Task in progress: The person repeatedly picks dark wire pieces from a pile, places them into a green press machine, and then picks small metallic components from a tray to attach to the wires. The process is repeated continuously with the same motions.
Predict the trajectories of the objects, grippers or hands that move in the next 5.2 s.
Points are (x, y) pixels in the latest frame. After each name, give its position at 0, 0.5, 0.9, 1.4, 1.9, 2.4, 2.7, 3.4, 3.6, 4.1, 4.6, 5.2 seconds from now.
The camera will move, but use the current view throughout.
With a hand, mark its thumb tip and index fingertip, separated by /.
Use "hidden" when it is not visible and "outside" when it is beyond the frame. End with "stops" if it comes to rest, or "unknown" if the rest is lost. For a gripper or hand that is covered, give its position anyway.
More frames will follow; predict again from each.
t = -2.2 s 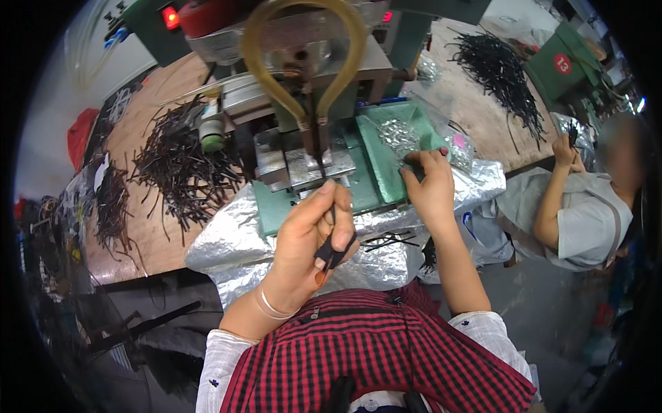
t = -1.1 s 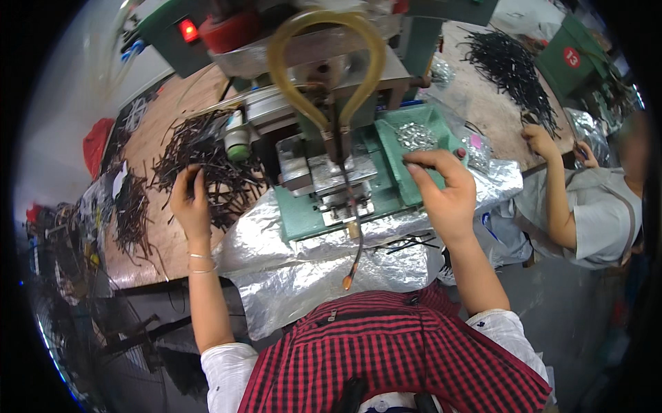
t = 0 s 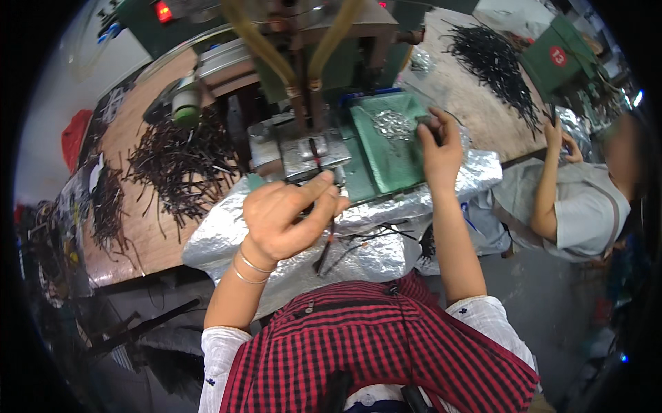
dark wire piece: hidden hidden hidden (176, 153) (151, 229) (333, 207) (331, 208) (334, 208) (334, 208) (334, 208) hidden hidden
dark wire piece: hidden hidden hidden hidden hidden hidden hidden hidden hidden (211, 165) (165, 197) (329, 208)
left hand: (337, 201)/(333, 194) (309, 219)/(305, 204) (184, 185)/(188, 178) (182, 156)/(181, 151) (188, 198)/(182, 177) (336, 197)/(336, 190) (340, 194)/(337, 188) (178, 190)/(180, 178) (207, 180)/(214, 168) (198, 158)/(202, 148) (176, 180)/(179, 169) (338, 195)/(334, 190)
right hand: (422, 128)/(430, 111) (404, 151)/(407, 147) (386, 140)/(386, 132) (361, 143)/(360, 129) (315, 144)/(335, 96) (399, 159)/(388, 140) (411, 150)/(411, 140) (400, 144)/(400, 134) (393, 145)/(393, 136) (337, 131)/(340, 121) (332, 166)/(336, 110) (420, 137)/(418, 124)

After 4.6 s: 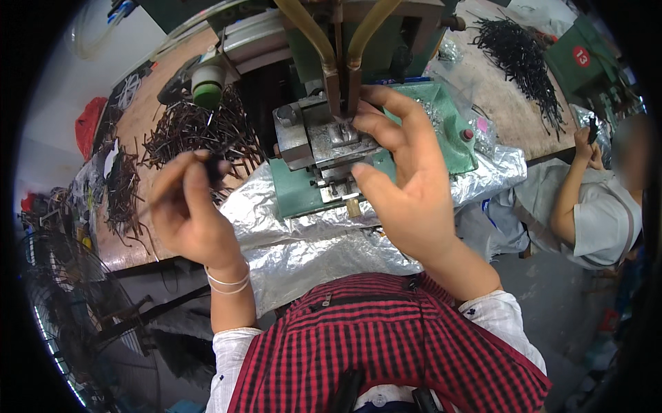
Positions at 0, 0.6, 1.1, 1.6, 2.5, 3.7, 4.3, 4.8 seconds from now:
dark wire piece: (181, 186) (359, 201) (361, 200) (361, 200) hidden hidden hidden hidden
dark wire piece: hidden hidden hidden hidden (148, 136) (360, 201) stops
left hand: (193, 167)/(197, 156) (366, 186)/(364, 181) (313, 218)/(317, 205) (243, 140)/(230, 145) (193, 113)/(186, 111) (302, 219)/(305, 207) (233, 171)/(225, 184) (240, 149)/(239, 152)
right hand: (362, 156)/(368, 96) (449, 129)/(447, 115) (435, 143)/(436, 137) (440, 145)/(438, 137) (346, 128)/(366, 81) (440, 144)/(440, 140) (449, 150)/(449, 142) (356, 125)/(371, 96)

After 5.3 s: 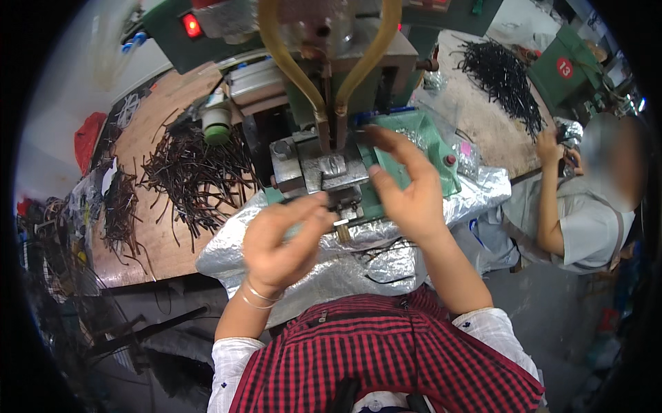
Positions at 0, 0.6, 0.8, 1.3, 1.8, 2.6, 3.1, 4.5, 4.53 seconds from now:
dark wire piece: (295, 206) (343, 227) (343, 230) (356, 221) (356, 221) hidden hidden hidden hidden
dark wire piece: hidden hidden hidden hidden hidden (216, 214) (345, 225) (354, 226) (354, 226)
left hand: (326, 217)/(324, 215) (349, 197)/(346, 200) (347, 206)/(346, 199) (199, 186)/(198, 179) (204, 182)/(206, 175) (240, 209)/(232, 199) (358, 218)/(355, 214) (204, 166)/(206, 163) (204, 165)/(208, 160)
right hand: (375, 170)/(374, 133) (415, 171)/(415, 163) (404, 170)/(406, 165) (412, 164)/(412, 155) (415, 177)/(412, 168) (355, 195)/(357, 131) (438, 150)/(435, 133) (405, 176)/(404, 168) (394, 171)/(394, 161)

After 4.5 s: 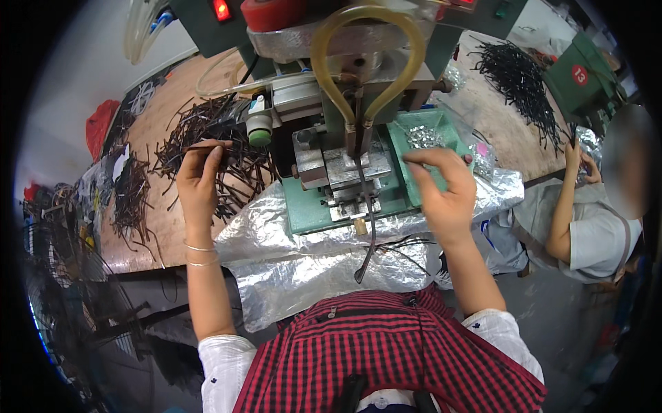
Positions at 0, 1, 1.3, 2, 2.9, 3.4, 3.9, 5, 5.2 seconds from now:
dark wire piece: (209, 147) (372, 214) (380, 215) (390, 208) hidden hidden hidden hidden hidden
dark wire piece: hidden hidden hidden hidden (196, 201) (374, 194) (371, 215) stops
left hand: (220, 153)/(224, 148) (380, 220)/(382, 207) (379, 221)/(381, 207) (222, 168)/(228, 160) (224, 183)/(224, 172) (375, 211)/(380, 203) (378, 215)/(378, 203) (231, 167)/(232, 159) (227, 162)/(221, 160)
right hand: (414, 167)/(415, 157) (453, 140)/(454, 123) (432, 166)/(436, 162) (442, 162)/(439, 154) (362, 156)/(387, 115) (431, 171)/(426, 152) (443, 163)/(438, 148) (435, 158)/(432, 149) (452, 176)/(451, 167)

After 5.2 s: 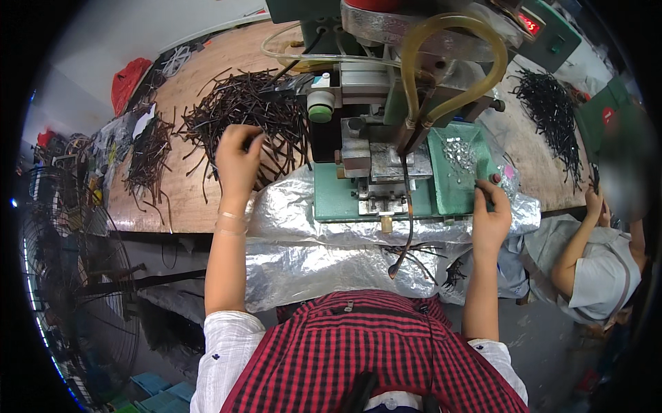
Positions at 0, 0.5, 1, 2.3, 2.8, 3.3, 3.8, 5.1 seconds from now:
dark wire piece: hidden (244, 143) (408, 211) (412, 211) (412, 211) hidden hidden hidden
dark wire piece: hidden hidden hidden hidden (252, 144) (348, 229) (233, 117) (437, 202)
left hand: (260, 136)/(255, 132) (254, 147)/(251, 146) (407, 219)/(405, 213) (214, 178)/(217, 174) (243, 143)/(238, 145) (388, 213)/(381, 207) (302, 104)/(297, 94) (196, 168)/(191, 160)
right hand: (479, 192)/(480, 183) (413, 149)/(431, 122) (425, 173)/(444, 120) (486, 192)/(487, 184) (433, 154)/(443, 137) (407, 173)/(431, 128) (411, 153)/(427, 112) (479, 179)/(479, 166)

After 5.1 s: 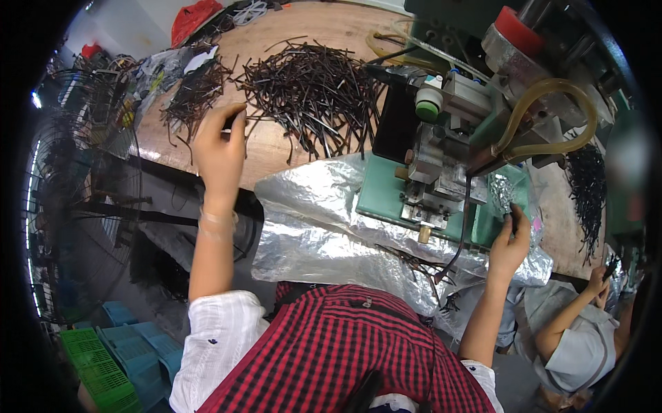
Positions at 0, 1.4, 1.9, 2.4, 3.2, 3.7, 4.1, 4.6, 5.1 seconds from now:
dark wire piece: hidden (458, 213) (463, 227) (465, 223) (465, 223) (465, 223) hidden hidden hidden
dark wire piece: hidden hidden hidden hidden (270, 111) (294, 144) (421, 221) (430, 227) (452, 229)
left hand: (245, 123)/(242, 113) (436, 221)/(444, 213) (456, 229)/(459, 223) (376, 202)/(384, 191) (276, 116)/(278, 109) (357, 134)/(356, 126) (453, 231)/(459, 224) (448, 234)/(457, 226) (318, 136)/(321, 132)
right hand: (509, 217)/(513, 205) (471, 197)/(499, 154) (524, 213)/(525, 203) (498, 215)/(501, 213) (508, 242)/(512, 233) (467, 171)/(491, 148) (494, 186)/(509, 151) (495, 217)/(501, 215) (505, 203)/(507, 193)

